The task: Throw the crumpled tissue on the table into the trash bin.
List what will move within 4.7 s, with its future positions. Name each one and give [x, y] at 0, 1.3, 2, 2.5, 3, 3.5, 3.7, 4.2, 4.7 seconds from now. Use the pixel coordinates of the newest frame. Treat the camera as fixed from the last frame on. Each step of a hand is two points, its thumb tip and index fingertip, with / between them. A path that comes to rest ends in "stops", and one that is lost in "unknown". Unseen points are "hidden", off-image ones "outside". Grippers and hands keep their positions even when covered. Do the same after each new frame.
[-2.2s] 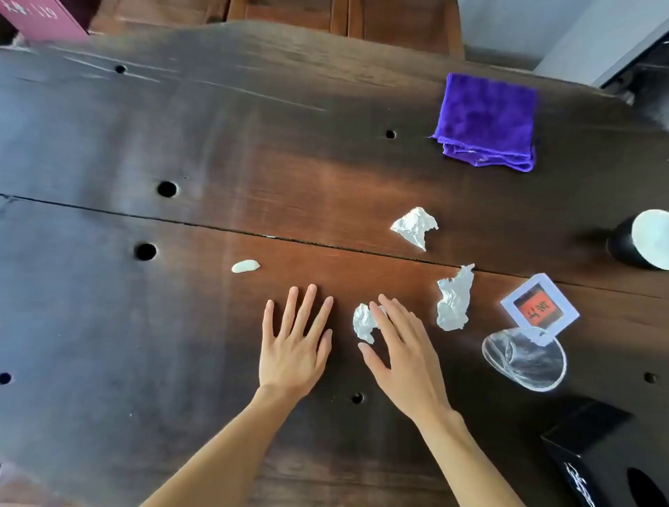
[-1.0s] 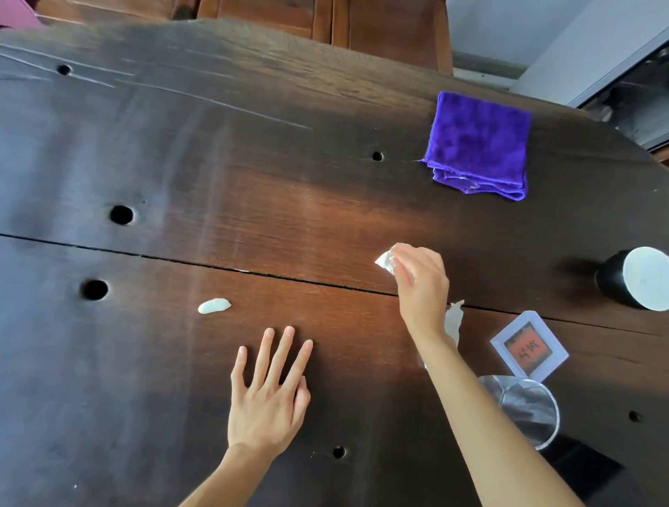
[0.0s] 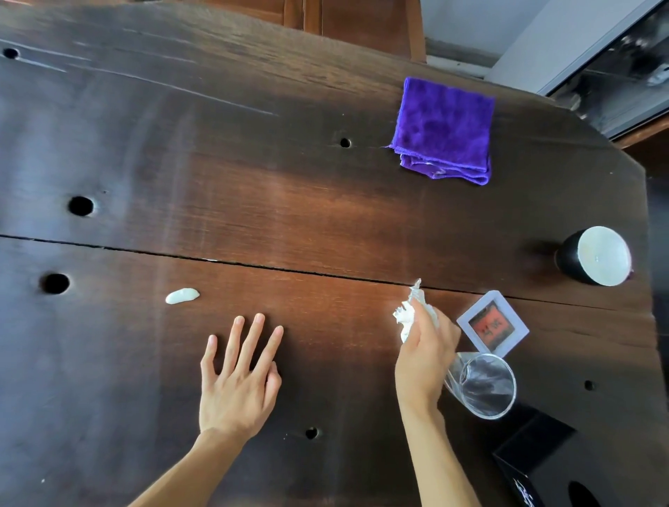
long crumpled white tissue: [421, 303] [403, 330] [475, 384] outside outside outside outside outside outside
left hand: [267, 368]/[270, 328] [279, 363]/[271, 320] [333, 466]/[318, 383] outside outside outside outside outside outside
right hand: [404, 328]/[413, 301] [413, 344]/[416, 329] [538, 471]/[531, 436] outside outside outside outside outside outside

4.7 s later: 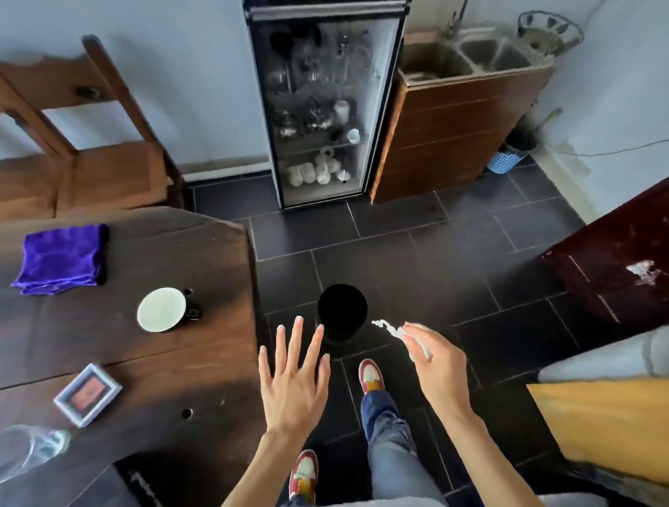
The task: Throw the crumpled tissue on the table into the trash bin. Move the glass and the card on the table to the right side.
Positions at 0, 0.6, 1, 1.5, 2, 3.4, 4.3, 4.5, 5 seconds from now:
long crumpled white tissue: [395, 331] [374, 289] [357, 295] [343, 305] [339, 308] [339, 308] hidden hidden hidden
left hand: [322, 361]/[316, 329] [337, 308]/[326, 289] [326, 302]/[318, 288] [319, 314]/[312, 301] [321, 317]/[314, 305] [350, 299]/[337, 272] [322, 396]/[290, 371] [296, 470]/[257, 445] outside
right hand: [405, 345]/[404, 333] [381, 281]/[379, 271] [360, 289]/[359, 281] [344, 298]/[342, 294] [340, 303]/[341, 295] [409, 272]/[414, 243] [382, 337]/[365, 294] [353, 399]/[332, 346] outside

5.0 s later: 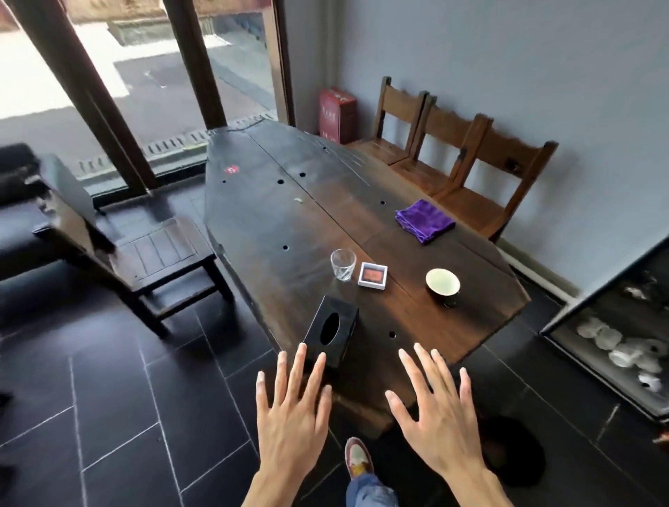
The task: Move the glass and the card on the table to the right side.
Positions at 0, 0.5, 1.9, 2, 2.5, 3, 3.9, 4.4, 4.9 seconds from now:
clear drinking glass: [343, 264] [343, 264] [343, 264] [343, 264] [343, 264] [343, 266] [377, 263] [411, 293] [410, 304]
left hand: [327, 393]/[319, 357] [292, 326]/[288, 303] [321, 273]/[328, 260] stops
right hand: [394, 396]/[407, 354] [341, 326]/[354, 298] [343, 275]/[368, 271] [341, 276]/[367, 273] [334, 270]/[364, 264] [329, 268]/[354, 255] [362, 258]/[386, 256] [393, 287]/[422, 287] [390, 296]/[421, 300]

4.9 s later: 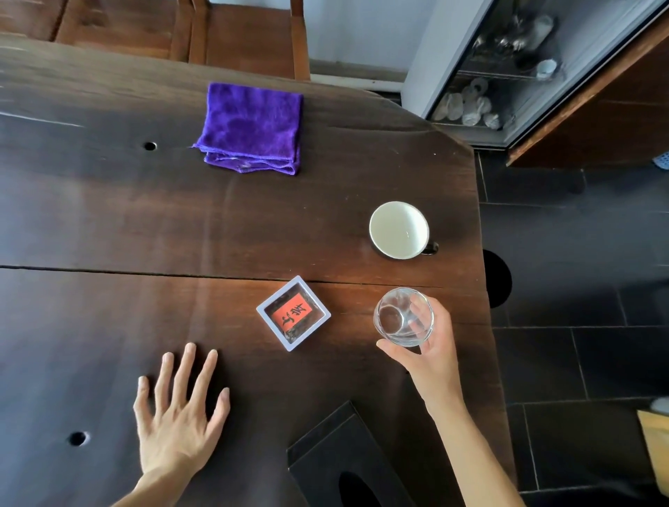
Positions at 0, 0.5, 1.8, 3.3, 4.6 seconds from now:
red card in white square frame: [294, 313] [294, 313] [287, 318] [274, 238] [276, 237]
right hand: [377, 342]/[415, 297] [383, 344]/[426, 289] [290, 345]/[267, 291] [262, 263]/[271, 209] [391, 331]/[412, 261]

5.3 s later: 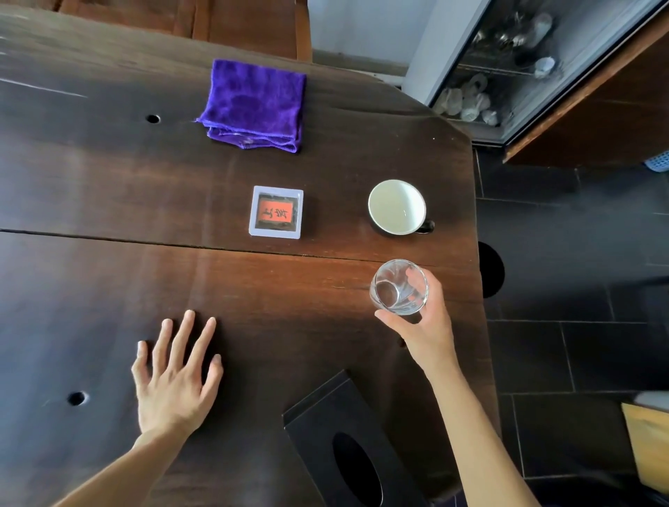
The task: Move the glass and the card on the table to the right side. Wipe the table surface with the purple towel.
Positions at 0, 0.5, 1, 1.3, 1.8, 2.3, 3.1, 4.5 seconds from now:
clear drinking glass: [398, 287] [402, 304] stops
left hand: [212, 359]/[205, 322] [212, 358]/[205, 323] [193, 344]/[199, 318] [193, 352]/[194, 296] outside/[169, 428] [8, 444]/outside outside [53, 256]/[74, 226]
right hand: [375, 312]/[411, 268] [378, 331]/[416, 285] [432, 331]/[468, 294] [461, 342]/[482, 284] [393, 488]/[410, 347] [136, 450]/[198, 318] [55, 201]/[124, 174] [218, 81]/[240, 62]

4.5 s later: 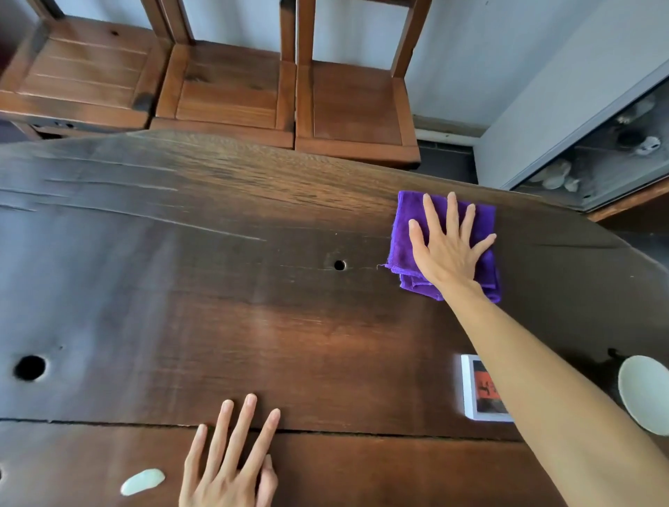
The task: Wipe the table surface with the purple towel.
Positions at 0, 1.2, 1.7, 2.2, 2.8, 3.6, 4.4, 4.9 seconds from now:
folded purple towel: [443, 246] outside outside outside [366, 375] [345, 192] [318, 348] outside
left hand: [254, 460]/[267, 409] [260, 462]/[269, 410] [265, 461]/[271, 414] [266, 466]/[268, 413] [261, 459]/[264, 408] [254, 463]/[268, 409] [242, 485]/[249, 442] outside/[17, 467]
right hand: [413, 222]/[429, 196] outside/[364, 465] outside outside [331, 352]/[342, 315] [312, 164]/[325, 142] [275, 330]/[290, 294] outside/[256, 456]

